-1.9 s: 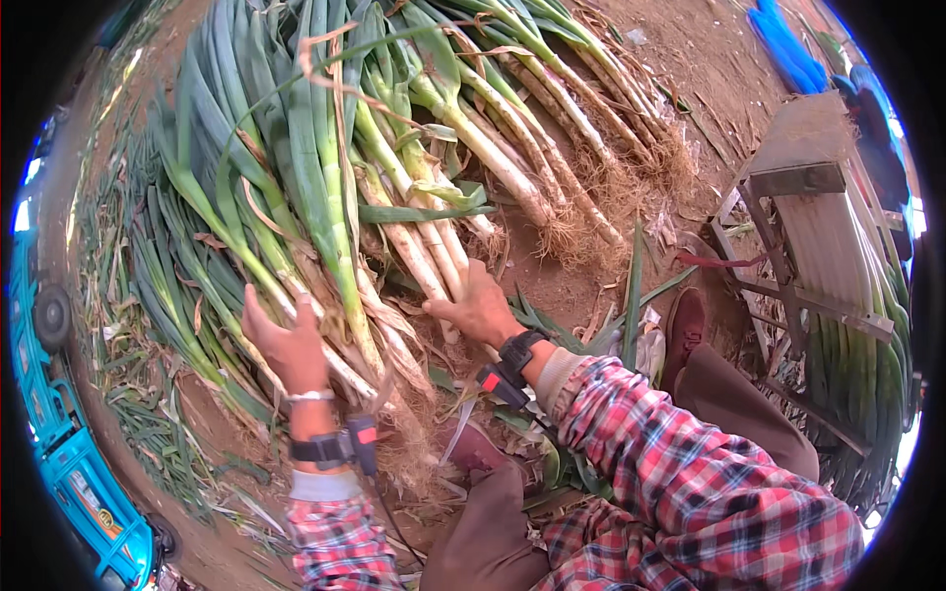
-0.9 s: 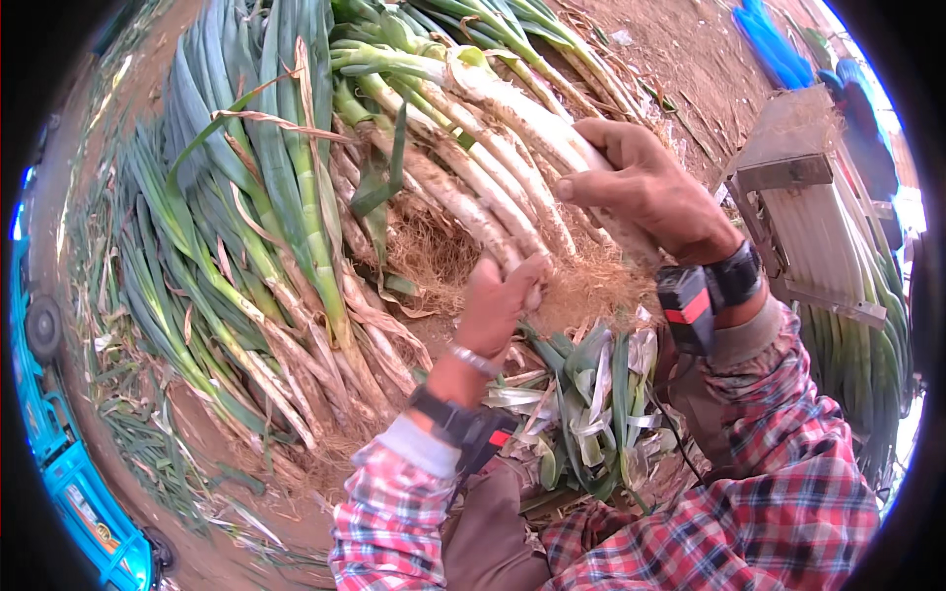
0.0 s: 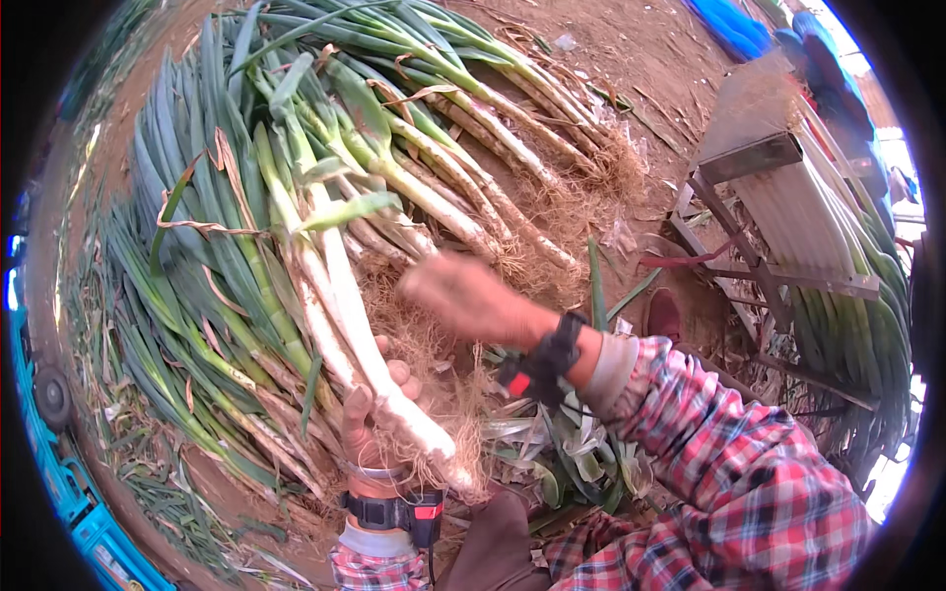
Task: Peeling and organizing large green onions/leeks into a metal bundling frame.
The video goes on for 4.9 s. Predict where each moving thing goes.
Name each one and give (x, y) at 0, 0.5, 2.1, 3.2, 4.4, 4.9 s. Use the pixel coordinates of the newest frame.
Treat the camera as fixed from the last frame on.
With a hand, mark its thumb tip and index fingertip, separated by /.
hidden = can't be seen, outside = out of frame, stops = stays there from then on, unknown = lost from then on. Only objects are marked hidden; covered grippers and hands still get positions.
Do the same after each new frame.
large leek with thick white stalk: hidden hidden hidden hidden (311, 239) (303, 217)
bunch of unpeeled leeks with roots: (296, 244) (243, 259) (361, 197) (383, 208) stops
unpeeled leeks with bent leaf: (328, 229) (258, 235) (393, 179) (405, 193) (405, 193) hidden
thick unpeeled leek: (392, 173) (385, 151) (419, 173) (423, 191) hidden hidden
long unpeeled leek: (461, 99) (461, 99) (482, 85) (434, 166) (419, 186) (419, 186)
leafy unpeeled leeks: (281, 325) (281, 325) (281, 325) (282, 318) (216, 356) (227, 341)
left hand: (351, 385)/(377, 339) (269, 456)/(293, 373) (499, 274)/(504, 280) (358, 336)/(355, 336) (273, 395)/(270, 403) (284, 380)/(281, 381)
right hand: (412, 283)/(420, 277) (464, 213)/(467, 191) (479, 175)/(482, 147) (438, 164)/(437, 141) (337, 280)/(339, 257) (359, 278)/(352, 272)

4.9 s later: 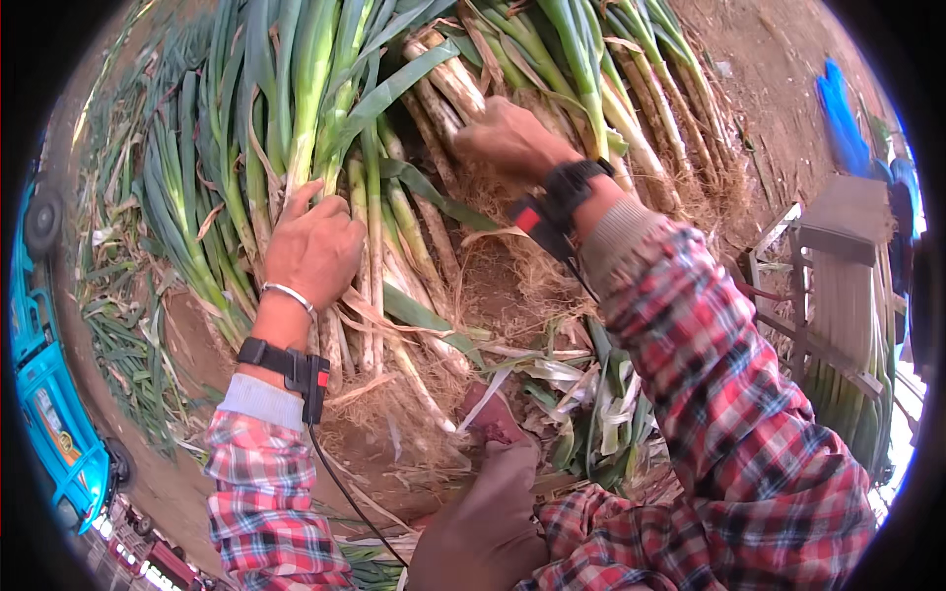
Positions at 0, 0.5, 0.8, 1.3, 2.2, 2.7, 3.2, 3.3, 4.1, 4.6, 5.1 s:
large leek with thick white stalk: (451, 81) (608, 312) (758, 494) outside outside outside outside hidden outside outside outside
slender leek with dirty stalk: (433, 98) (593, 335) (719, 512) hidden hidden hidden outside stops
leafy unpeeled leeks: (307, 170) (341, 326) (341, 326) hidden hidden hidden hidden hidden hidden hidden hidden
outer leek leaf: hidden hidden hidden hidden hidden outside (677, 466) (674, 478) hidden hidden hidden
left hand: (351, 243)/(347, 242) (572, 290)/(582, 275) (751, 529)/(768, 473) (305, 564)/(305, 490) unknown
right hand: (482, 167)/(475, 158) (657, 497)/(678, 458) (693, 585)/(731, 552) outside/(582, 582) outside outside (679, 501)/(684, 486) (679, 498)/(681, 483) outside outside/(667, 589) outside

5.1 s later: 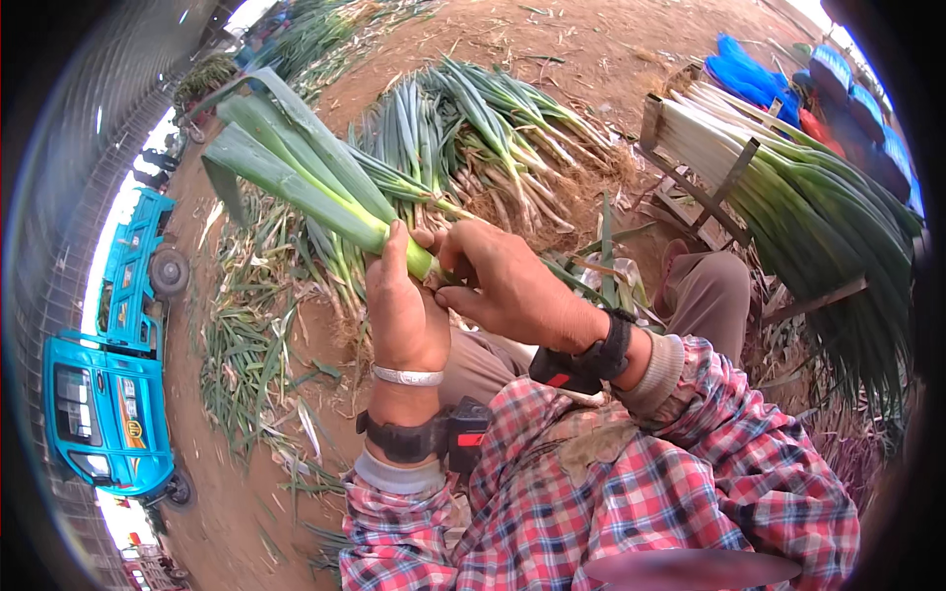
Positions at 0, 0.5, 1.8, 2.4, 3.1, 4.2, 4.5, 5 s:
large leek with thick white stalk: (421, 263) (437, 284) (456, 285) (329, 290) (318, 282) (310, 310) (233, 337) (235, 301)
strip of white leek skin: hidden hidden (484, 309) (577, 345) hidden hidden hidden hidden
wide strip of pale leek skin: hidden hidden hidden hidden (404, 323) (452, 366) (634, 362) hidden
left hand: (389, 226)/(414, 215) (394, 244)/(427, 245) (415, 229)/(405, 221) (254, 249)/(273, 240) (254, 230)/(263, 227) (227, 274)/(241, 263) (155, 316)/(179, 312) (142, 273)/(177, 270)
right hand: (447, 293)/(461, 267) (485, 326)/(489, 312) (497, 327)/(509, 315) (646, 377)/(649, 367) (430, 337)/(437, 322) (500, 375)/(506, 362) (651, 356)/(649, 344) (464, 363)/(453, 344)

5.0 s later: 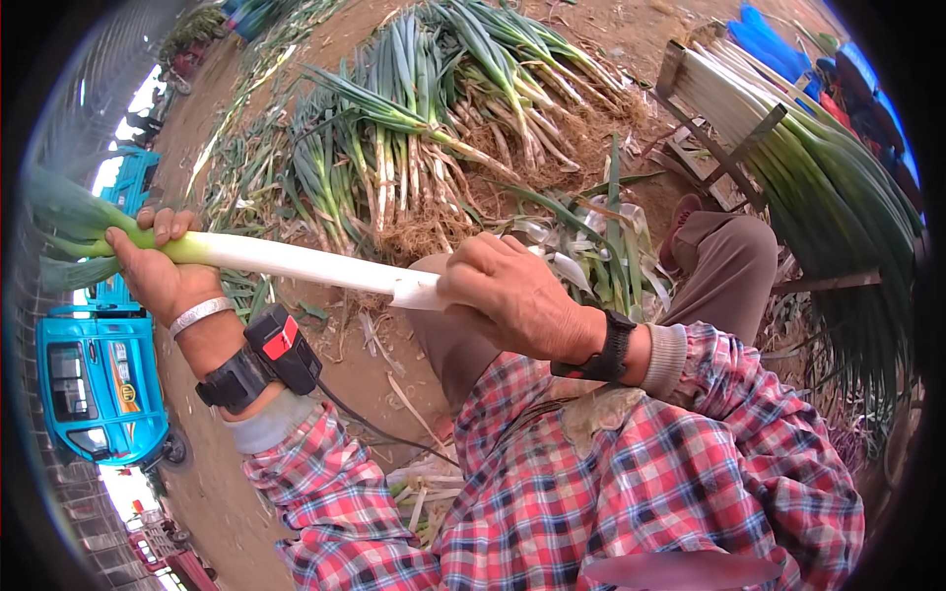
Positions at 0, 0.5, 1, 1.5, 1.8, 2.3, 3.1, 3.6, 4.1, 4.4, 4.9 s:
large leek with thick white stalk: (200, 248) (184, 291) (184, 300) (166, 328) (157, 337) (161, 355) (230, 363) (234, 365) (232, 369) (240, 379) (238, 372)
left hand: (107, 233)/(142, 223) (106, 292)/(131, 280) (115, 315)/(133, 296) (83, 337)/(99, 312) (61, 342)/(74, 306) (67, 405)/(65, 329) (122, 368)/(135, 347) (114, 377)/(128, 349) (112, 395)/(123, 364) (124, 414)/(134, 384) (117, 390)/(134, 365)
right hand: (460, 307)/(448, 286) (564, 318)/(555, 310) (481, 286)/(473, 293) (551, 274)/(531, 224) (502, 303)/(507, 289) (492, 334)/(481, 311) (484, 304)/(481, 291) (482, 279)/(488, 269) (484, 305)/(483, 292) (478, 267)/(480, 270) (534, 281)/(534, 268)

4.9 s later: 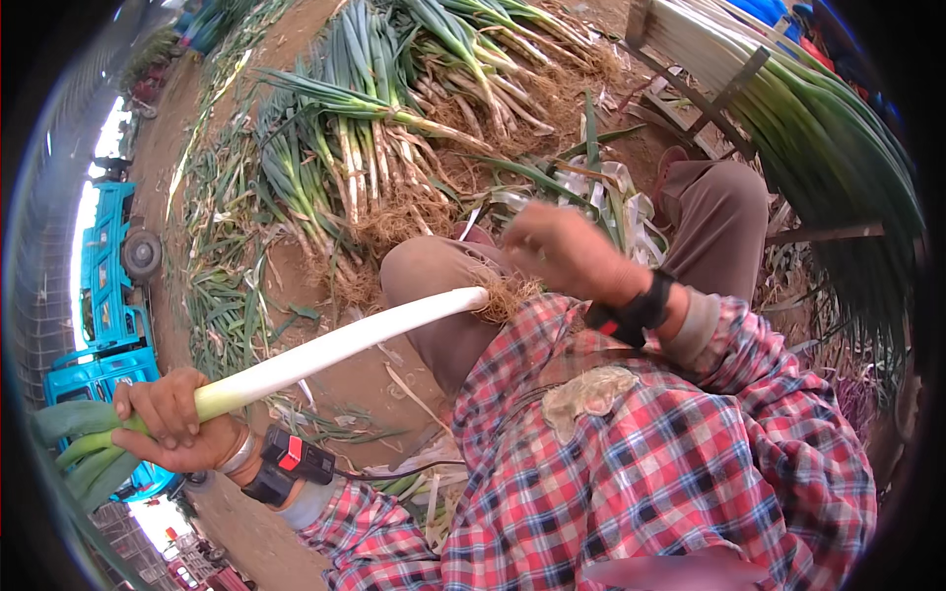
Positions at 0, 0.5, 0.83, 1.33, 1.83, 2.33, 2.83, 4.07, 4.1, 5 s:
large leek with thick white stalk: (222, 397) (222, 389) (228, 418) (219, 353) (331, 144) outside hidden (800, 68) (798, 68) (820, 97)
left hand: (115, 437)/(125, 410) (109, 423)/(124, 403) (140, 481)/(146, 453) (113, 376)/(131, 359) (262, 130)/(284, 133) (328, 23)/outside (791, 41)/(779, 32) (729, 69)/(730, 46) (729, 70)/(730, 47) (723, 64)/(731, 44)
right hand: (514, 258)/(513, 244) (476, 290)/(480, 278) (500, 267)/(500, 260) (540, 242)/(527, 230) (484, 123)/(445, 118) (686, 8)/outside unknown

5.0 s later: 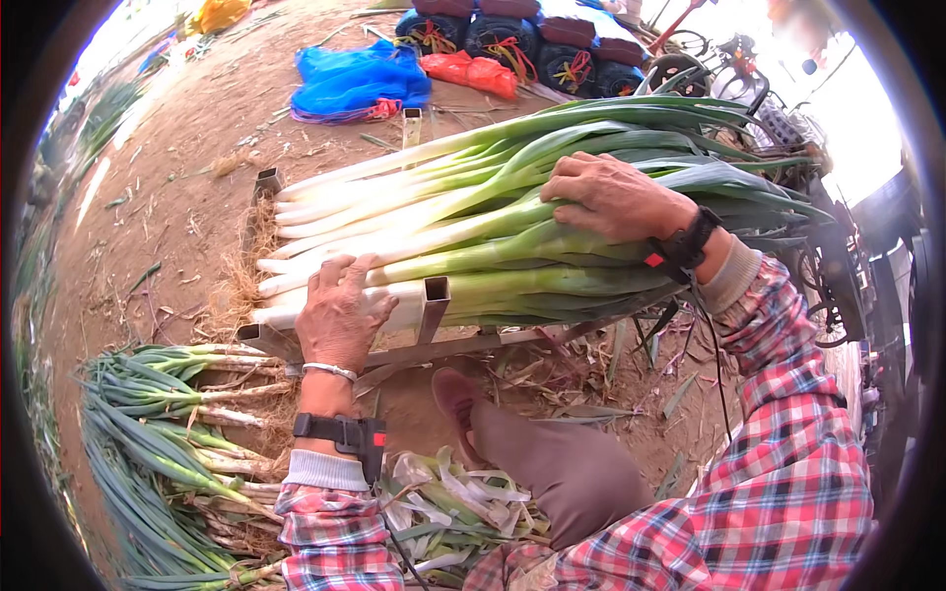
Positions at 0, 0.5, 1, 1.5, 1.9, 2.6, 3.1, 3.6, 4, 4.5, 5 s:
large leek with thick white stalk: (525, 216) (518, 226) (504, 230) (519, 221) (515, 224) (510, 221) (504, 205) (485, 212) (483, 223) (484, 229) (495, 224)
left hand: (388, 302)/(373, 260) (386, 300)/(365, 252) (388, 302)/(364, 258) (382, 304)/(356, 259) (385, 306)/(356, 254) (381, 307)/(342, 251) (380, 305)/(342, 246) (381, 306)/(343, 246) (390, 300)/(332, 237) (393, 293)/(341, 241) (362, 312)/(345, 284)
right hand: (557, 218)/(544, 197) (538, 220)/(552, 219) (531, 255)/(521, 212) (580, 205)/(579, 149) (549, 227)/(551, 209) (540, 220)/(545, 204) (518, 177)/(523, 170) (508, 217)/(494, 185) (516, 224)/(521, 209) (519, 223)/(520, 210) (533, 223)/(523, 210)

